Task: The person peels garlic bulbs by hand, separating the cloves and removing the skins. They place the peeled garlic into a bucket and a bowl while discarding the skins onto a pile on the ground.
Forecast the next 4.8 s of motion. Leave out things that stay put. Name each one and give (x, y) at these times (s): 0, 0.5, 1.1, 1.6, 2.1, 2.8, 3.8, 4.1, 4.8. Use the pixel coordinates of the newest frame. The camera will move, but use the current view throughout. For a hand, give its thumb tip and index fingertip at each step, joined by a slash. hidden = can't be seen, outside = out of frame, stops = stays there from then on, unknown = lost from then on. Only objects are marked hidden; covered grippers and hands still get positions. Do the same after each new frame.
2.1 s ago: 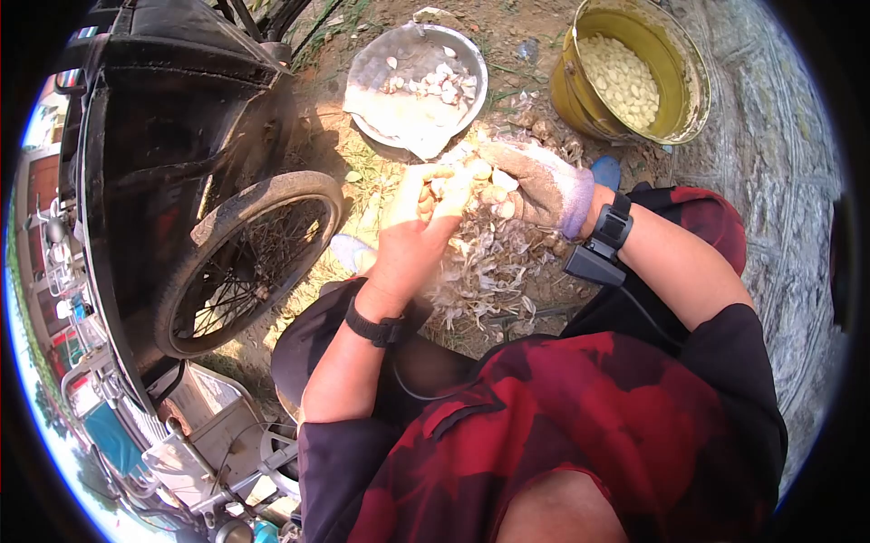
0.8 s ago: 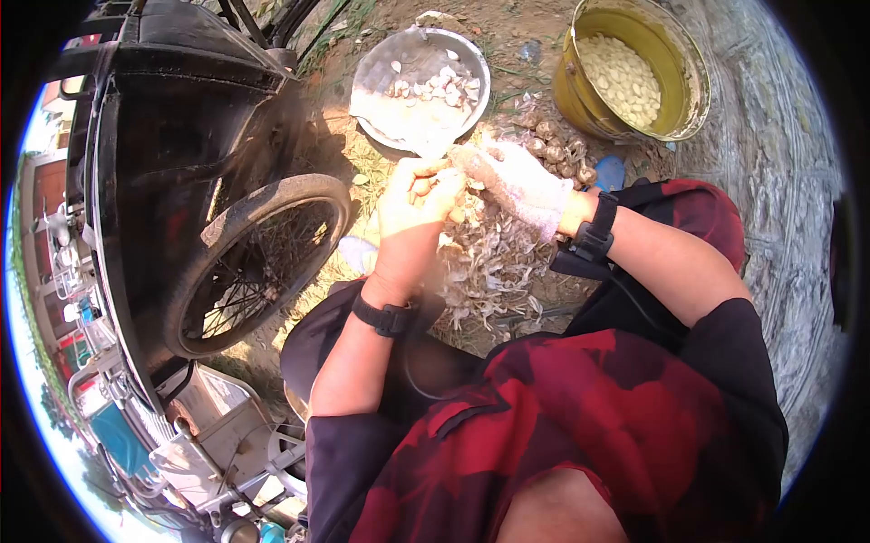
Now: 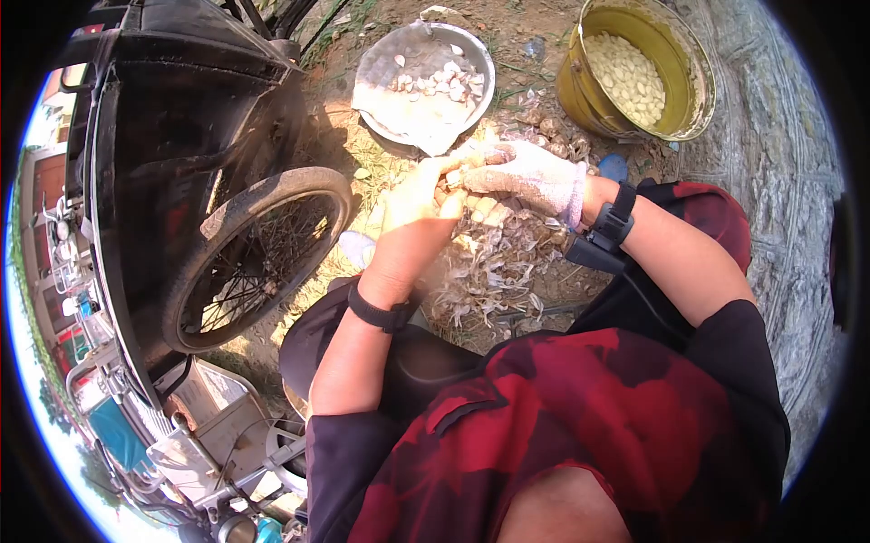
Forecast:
partly split garlic bulb: (449, 187) (439, 161) hidden hidden hidden hidden hidden hidden hidden
whole garlic bulb: hidden hidden hidden hidden hidden hidden (528, 192) (513, 137) (512, 163)
left hand: (453, 191)/(451, 163) (455, 170)/(444, 144) (489, 184)/(491, 170) (248, 389)/(239, 379) (376, 249)/(374, 201) (534, 208)/(533, 194) (536, 201)/(526, 180) (530, 160)/(515, 117) (520, 194)/(508, 142)
right hand: (470, 182)/(455, 174) (503, 172)/(488, 172) (511, 134)/(476, 168) (477, 189)/(467, 199) (531, 135)/(510, 139) (603, 152)/(577, 103) (574, 160)/(549, 115) (555, 122)/(554, 133) (539, 154)/(522, 148)

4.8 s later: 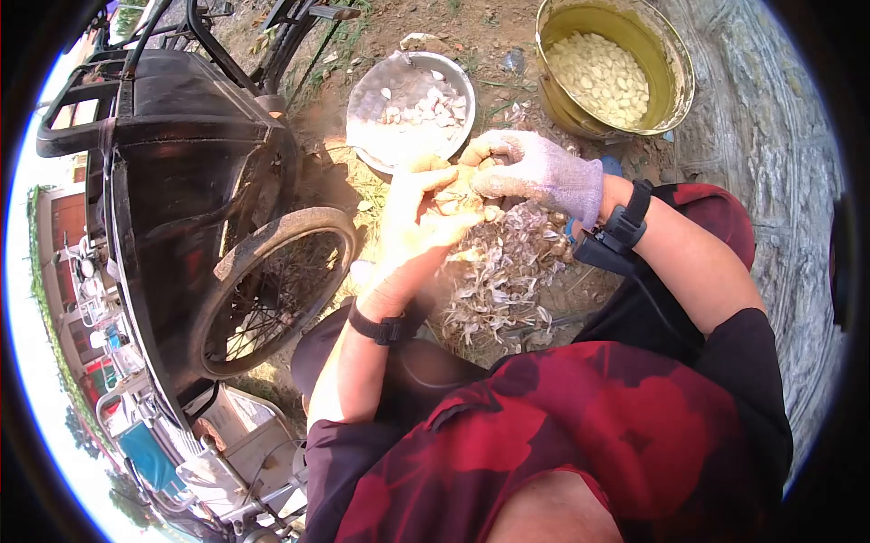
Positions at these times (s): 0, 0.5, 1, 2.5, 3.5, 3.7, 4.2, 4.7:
whole garlic bulb: (458, 194) (455, 200) (444, 192) (461, 212) (466, 207) (464, 212) (452, 217) (463, 211)
left hand: (473, 221)/(452, 175) (464, 234)/(443, 181) (456, 217)/(433, 165) (459, 247)/(454, 188) (468, 235)/(451, 172) (458, 239)/(446, 179) (459, 250)/(452, 194) (453, 231)/(452, 190)
right hand: (477, 183)/(467, 178) (479, 195)/(466, 183) (474, 194)/(475, 194) (485, 208)/(478, 190) (487, 190)/(486, 184) (489, 199)/(488, 189) (472, 214)/(459, 190) (490, 211)/(484, 204)

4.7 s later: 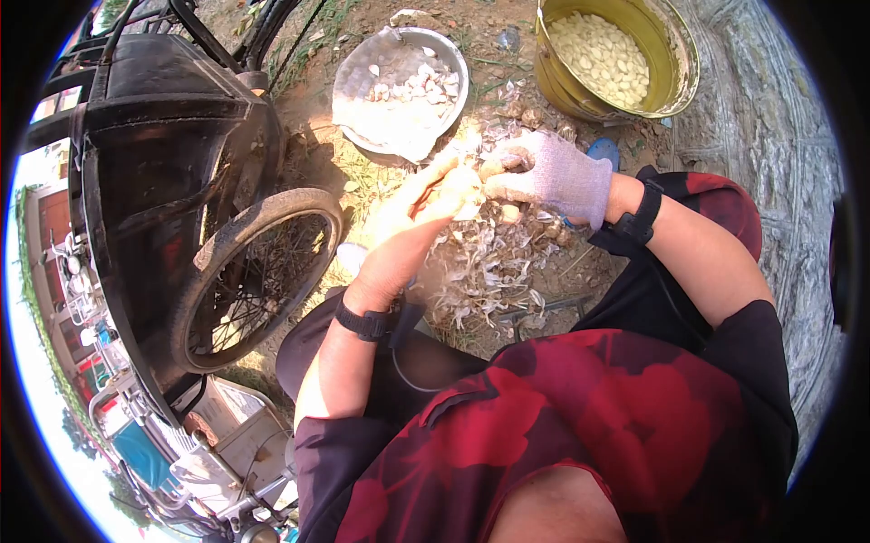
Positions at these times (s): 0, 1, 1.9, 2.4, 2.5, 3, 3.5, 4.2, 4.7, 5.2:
whole garlic bulb: (462, 190) (453, 196) (457, 207) (461, 206) (463, 205) (474, 206) (455, 209) (472, 213) (455, 212) (440, 181)
left hand: (451, 212)/(449, 167) (447, 216)/(443, 170) (447, 229)/(454, 189) (463, 224)/(455, 190) (470, 224)/(459, 190) (479, 238)/(464, 186) (461, 234)/(452, 188) (472, 237)/(473, 196) (459, 232)/(455, 195) (414, 184)/(423, 142)
right hand: (492, 190)/(485, 183) (488, 188)/(478, 177) (487, 197)/(475, 200) (497, 208)/(485, 188) (500, 205)/(490, 185) (499, 180)/(497, 175) (482, 209)/(474, 189) (499, 207)/(492, 204) (486, 203)/(473, 188) (500, 186)/(500, 182)

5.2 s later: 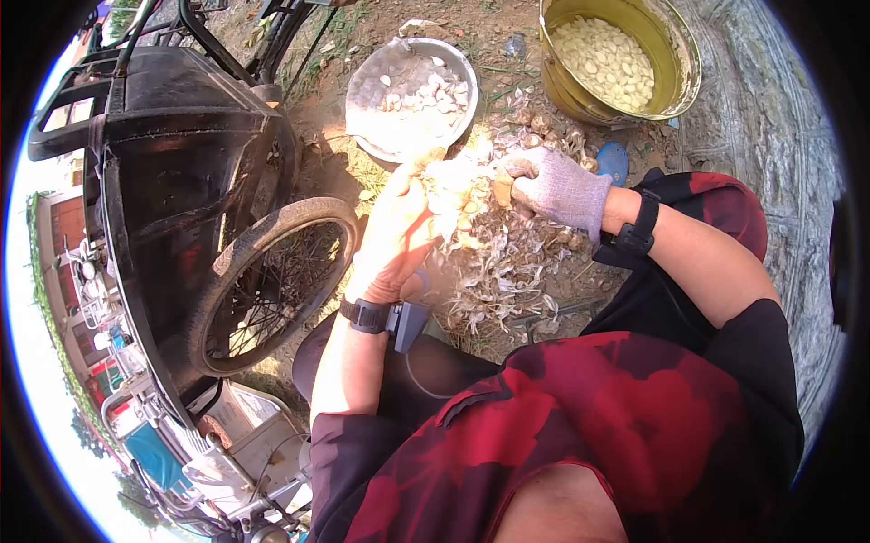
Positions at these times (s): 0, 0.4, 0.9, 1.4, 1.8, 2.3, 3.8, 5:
whole garlic bulb: (450, 189) (456, 193) (462, 189) (462, 191) (457, 185) (447, 187) (430, 191) (419, 174)
left hand: (423, 192)/(432, 152) (447, 195)/(439, 158) (450, 216)/(446, 176) (488, 216)/(463, 159) (489, 202)/(461, 154) (478, 197)/(445, 152) (412, 195)/(423, 162) (426, 198)/(411, 142)
right hand: (508, 192)/(508, 189) (483, 192)/(484, 202) (496, 167)/(499, 158) (485, 181)/(485, 191) (473, 166)/(461, 168) (469, 168)/(457, 177) (477, 193)/(453, 182) (489, 117)/(468, 130)

